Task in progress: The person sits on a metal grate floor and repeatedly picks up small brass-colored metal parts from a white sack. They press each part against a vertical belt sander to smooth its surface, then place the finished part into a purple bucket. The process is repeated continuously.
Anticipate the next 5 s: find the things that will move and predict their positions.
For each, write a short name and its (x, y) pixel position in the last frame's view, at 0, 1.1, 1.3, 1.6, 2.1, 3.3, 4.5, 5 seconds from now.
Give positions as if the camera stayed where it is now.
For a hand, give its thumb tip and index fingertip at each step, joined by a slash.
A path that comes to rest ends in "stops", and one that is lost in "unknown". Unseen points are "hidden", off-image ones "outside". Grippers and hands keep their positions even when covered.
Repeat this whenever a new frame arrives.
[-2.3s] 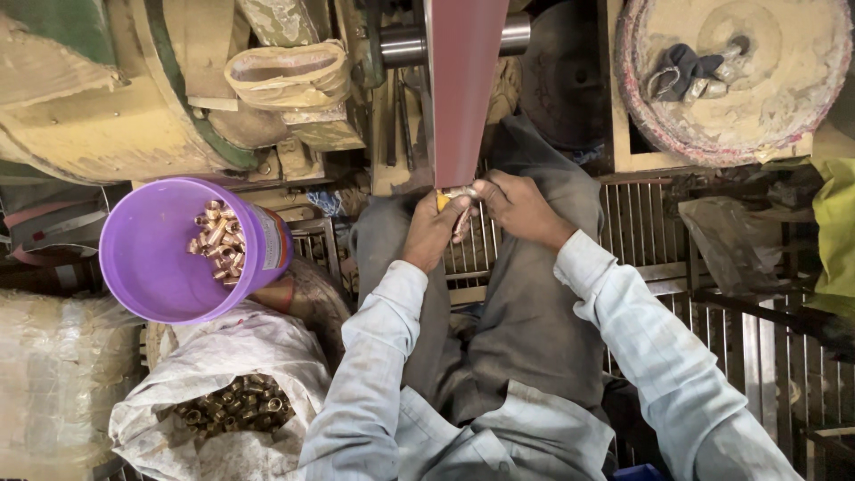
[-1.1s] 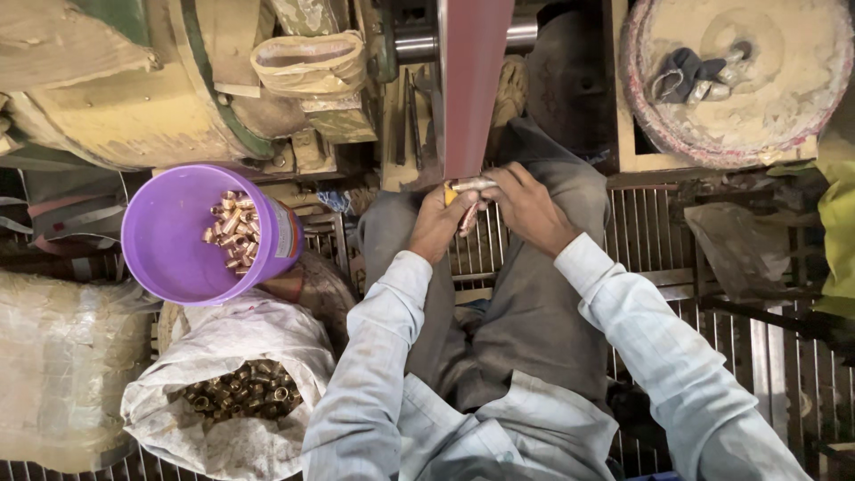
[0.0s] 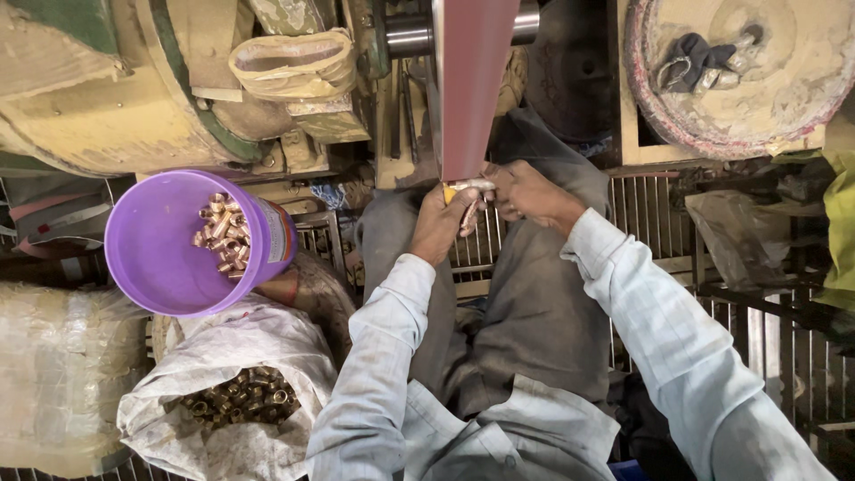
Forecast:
small brass fitting: (458, 184) (455, 188) (455, 183) (455, 183) (456, 184) (426, 321) hidden hidden
pale rod-shaped holder tool: (480, 184) (477, 187) (477, 181) (477, 182) (473, 183) (450, 324) (410, 367) (440, 346)
left hand: (473, 189)/(485, 186) (471, 195)/(481, 191) (470, 191)/(480, 187) (469, 188)/(480, 187) (471, 189)/(479, 188) (388, 334)/(419, 301) (160, 298)/(158, 295) (160, 389)/(164, 378)
right hand: (482, 163)/(495, 197) (490, 193)/(485, 179) (489, 188)/(485, 180) (484, 185)/(487, 182) (480, 178)/(488, 193) (462, 319)/(476, 351) (409, 382)/(415, 360) (442, 360)/(430, 346)

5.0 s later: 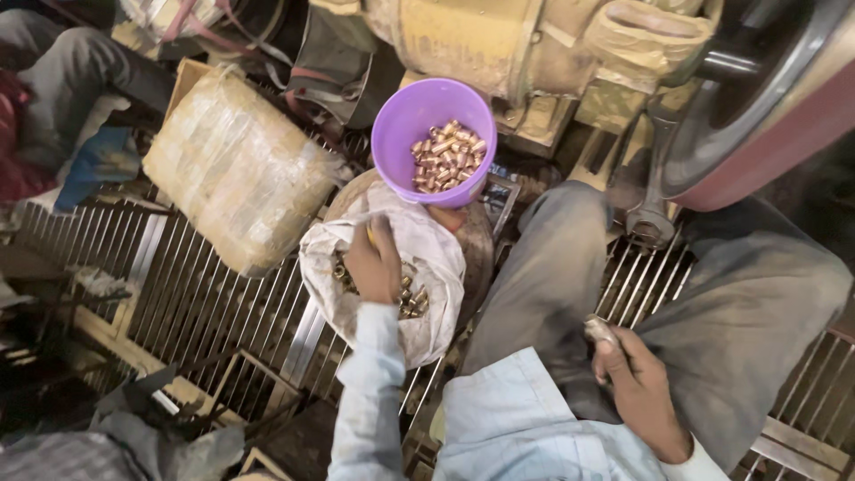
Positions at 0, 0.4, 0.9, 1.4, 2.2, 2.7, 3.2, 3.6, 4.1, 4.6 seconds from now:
small brass fitting: hidden hidden hidden (526, 285) (608, 314) hidden hidden hidden (648, 294) (659, 264)
pale rod-shaped holder tool: (601, 333) (592, 336) (594, 315) (570, 303) (632, 331) (621, 320) (637, 295) (641, 288) (674, 308) (689, 275)
left hand: (378, 220)/(375, 217) (413, 276)/(409, 273) (413, 261)/(403, 256) (508, 290)/(518, 283) (596, 316)/(602, 310) (617, 293)/(614, 309) (638, 273)/(630, 280) (637, 265)/(630, 263) (626, 291)/(627, 279) (644, 272)/(656, 253)
right hand: (600, 344)/(587, 329) (594, 349)/(582, 336) (591, 320)/(594, 306) (567, 320)/(574, 293) (621, 347)/(643, 318) (626, 339)/(633, 317) (639, 298)/(633, 309) (654, 277)/(646, 298) (677, 312)/(670, 311) (687, 285)/(686, 270)

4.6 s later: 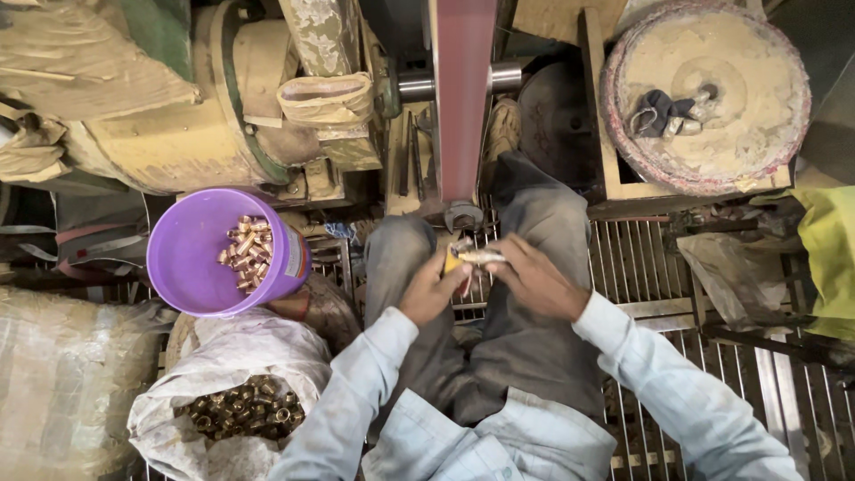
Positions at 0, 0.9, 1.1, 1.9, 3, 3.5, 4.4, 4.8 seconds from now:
small brass fitting: (469, 257) (460, 208) (462, 210) (462, 205) (465, 215) (461, 205) stops
pale rod-shaped holder tool: (490, 257) (481, 207) (483, 208) (483, 203) (482, 216) (482, 203) stops
left hand: (464, 269)/(468, 245) (465, 217)/(476, 214) (467, 216)/(480, 213) (468, 212)/(479, 209) (471, 224)/(478, 211) (468, 215)/(477, 211) stops
right hand: (492, 267)/(488, 253) (486, 209)/(488, 207) (484, 208)/(487, 205) (486, 204)/(488, 203) (490, 210)/(494, 223) (493, 209)/(484, 196) (484, 197)/(491, 202) (484, 191)/(491, 217)

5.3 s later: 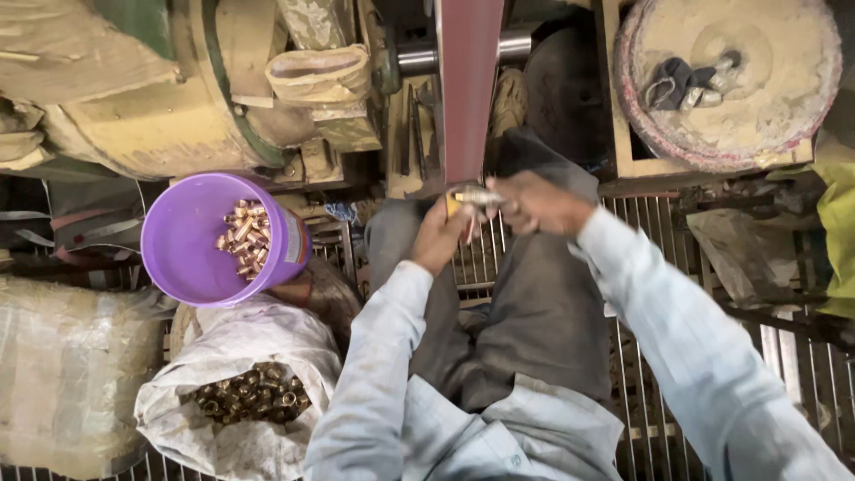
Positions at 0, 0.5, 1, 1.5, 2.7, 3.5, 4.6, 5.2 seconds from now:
small brass fitting: (462, 196) (461, 205) (461, 191) (458, 191) (468, 219) (460, 192) stops
pale rod-shaped holder tool: (486, 198) (483, 203) (479, 190) (477, 189) (494, 218) (479, 191) stops
left hand: (470, 208)/(477, 197) (469, 216)/(475, 199) (465, 200)/(476, 195) (467, 199)/(478, 195) (472, 233)/(473, 207) (470, 197)/(481, 198) stops
right hand: (488, 182)/(491, 210) (497, 210)/(487, 191) (498, 194)/(485, 190) (485, 184)/(490, 190) (503, 232)/(496, 208) (486, 187)/(489, 188) (487, 182)/(496, 198) (491, 177)/(491, 198)

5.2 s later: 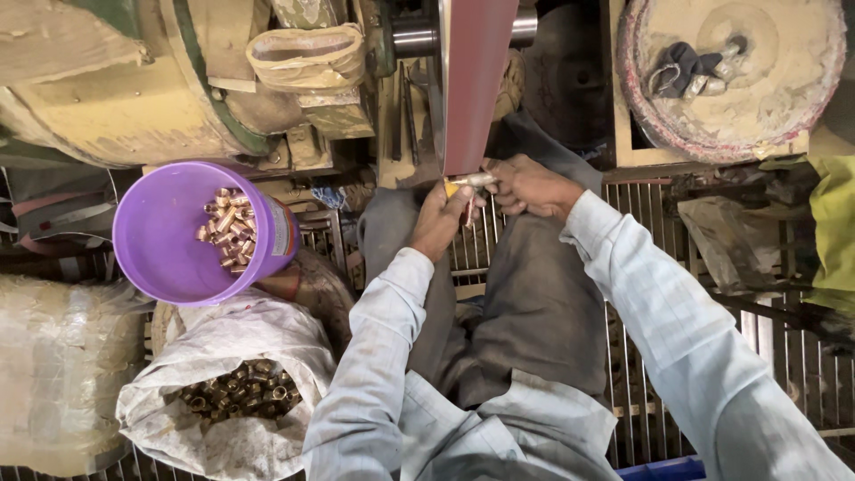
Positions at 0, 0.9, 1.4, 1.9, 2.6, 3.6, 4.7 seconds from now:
small brass fitting: (458, 180) (456, 181) (455, 179) (458, 180) (412, 318) hidden hidden
pale rod-shaped holder tool: (481, 179) (478, 180) (475, 177) (482, 180) (441, 324) (411, 341) (479, 293)
left hand: (468, 186)/(479, 184) (465, 189)/(475, 184) (464, 186)/(474, 180) (467, 188)/(477, 183) (420, 333)/(423, 309) (152, 281)/(118, 269) (270, 364)/(243, 355)
right hand: (488, 165)/(488, 187) (491, 185)/(483, 171) (485, 175)/(484, 172) (487, 166)/(491, 189) (446, 312)/(459, 342) (410, 351)/(415, 333) (492, 294)/(474, 301)

